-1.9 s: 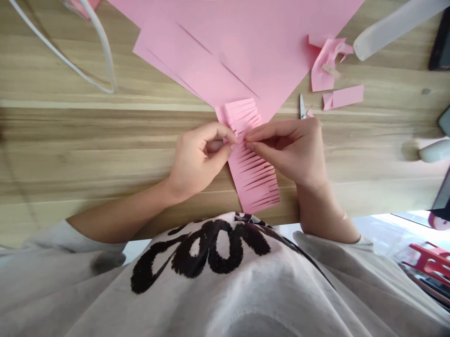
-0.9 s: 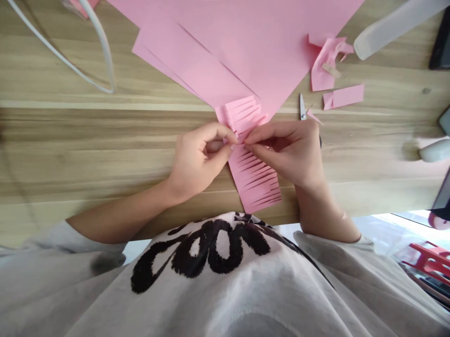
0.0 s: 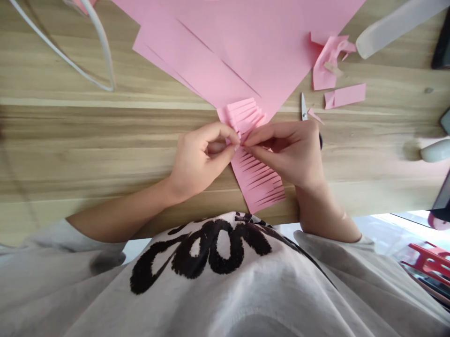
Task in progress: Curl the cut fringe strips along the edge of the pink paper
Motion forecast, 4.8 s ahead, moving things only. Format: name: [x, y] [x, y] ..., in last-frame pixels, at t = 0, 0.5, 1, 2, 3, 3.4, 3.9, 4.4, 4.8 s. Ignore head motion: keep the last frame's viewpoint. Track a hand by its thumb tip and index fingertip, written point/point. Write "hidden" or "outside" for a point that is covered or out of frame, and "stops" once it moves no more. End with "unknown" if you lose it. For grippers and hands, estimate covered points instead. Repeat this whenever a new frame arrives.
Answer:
fringed pink paper strip: [251, 154] [252, 155] [253, 155] [255, 154] [257, 160] [257, 164] [257, 164] [255, 164] [249, 139]
left hand: [237, 149]/[240, 147] [237, 150]/[239, 147] [238, 150]/[240, 148] [240, 154]/[240, 148] [243, 160]/[245, 155] [249, 166]/[244, 155] [250, 169]/[243, 154] [252, 160]/[238, 146] [244, 135]/[226, 128]
right hand: [247, 148]/[244, 148] [244, 150]/[242, 150] [246, 150]/[243, 153] [246, 152]/[244, 157] [232, 163]/[258, 162] [233, 168]/[265, 163] [234, 167]/[267, 165] [234, 164]/[265, 160] [253, 135]/[259, 136]

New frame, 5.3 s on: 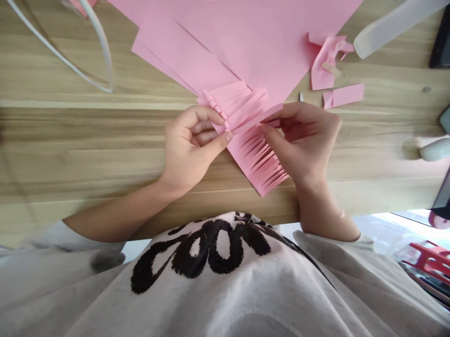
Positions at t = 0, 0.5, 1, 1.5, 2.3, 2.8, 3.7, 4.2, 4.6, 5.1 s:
left hand: [239, 134]/[219, 128] [244, 137]/[223, 130] [246, 139]/[225, 130] [242, 135]/[235, 127] [239, 134]/[235, 123] stops
right hand: [260, 124]/[264, 123] [258, 127]/[262, 114] [255, 133]/[264, 134] [258, 134]/[253, 138] [249, 144]/[238, 145] [242, 156]/[237, 141] [245, 149]/[244, 143] [244, 147]/[244, 137] [245, 147]/[240, 137] [248, 144]/[244, 134]

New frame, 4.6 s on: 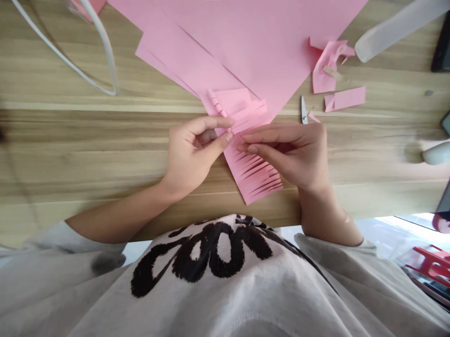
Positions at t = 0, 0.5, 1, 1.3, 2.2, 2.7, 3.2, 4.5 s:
right hand: [247, 149]/[241, 140] [250, 146]/[245, 137] [251, 144]/[250, 136] [250, 144]/[253, 134] [252, 140]/[254, 135] [251, 141]/[251, 137] [249, 143]/[248, 138] [253, 140]/[253, 134]

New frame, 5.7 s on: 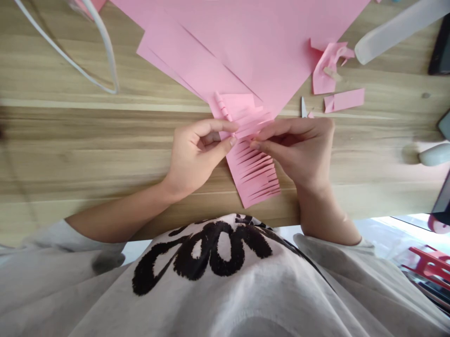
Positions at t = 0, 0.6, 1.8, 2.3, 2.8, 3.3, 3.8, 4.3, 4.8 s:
right hand: [252, 143]/[256, 138] [248, 148]/[244, 138] [250, 152]/[239, 146] [254, 147]/[241, 150] [247, 164]/[242, 152] [246, 164]/[245, 153] [247, 155]/[250, 145] [249, 147]/[251, 137] [247, 149]/[253, 141]

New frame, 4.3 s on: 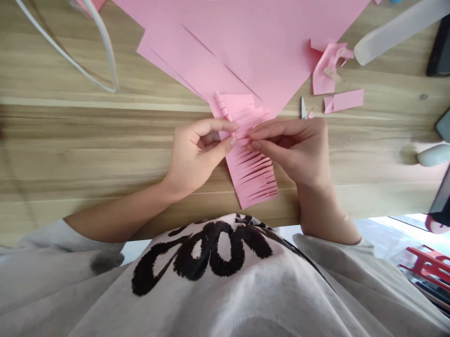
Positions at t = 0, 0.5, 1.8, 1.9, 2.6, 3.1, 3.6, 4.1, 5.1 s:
left hand: [241, 141]/[243, 131] [240, 141]/[243, 130] [244, 149]/[241, 131] [245, 148]/[239, 132] [249, 147]/[234, 138] [247, 145]/[232, 140] [241, 145]/[232, 140] [241, 146]/[231, 140] [245, 149]/[235, 145]
right hand: [249, 146]/[251, 137] [247, 148]/[254, 140] [252, 144]/[258, 136] [251, 145]/[257, 138] [249, 152]/[256, 143] [247, 155]/[248, 143] [249, 147]/[249, 141] [253, 141]/[252, 135] [252, 143]/[254, 139]

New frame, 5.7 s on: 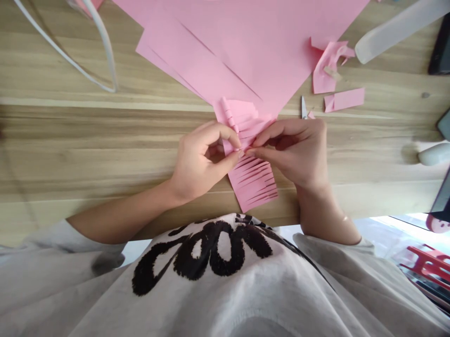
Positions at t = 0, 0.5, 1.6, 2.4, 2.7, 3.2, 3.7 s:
fringed pink paper strip: [247, 154] [245, 151] [245, 152] [249, 151] [252, 154] [257, 154] [257, 160]
left hand: [241, 153]/[239, 151] [239, 149]/[235, 143] [240, 153]/[235, 145] [243, 152]/[235, 147] [243, 157]/[240, 151] [244, 164]/[247, 157] [249, 168]/[248, 162]
right hand: [246, 152]/[254, 149] [250, 144]/[249, 139] [247, 150]/[247, 143] [248, 149]/[244, 146] [248, 151]/[247, 151] [241, 159]/[251, 156] [234, 167]/[256, 164]

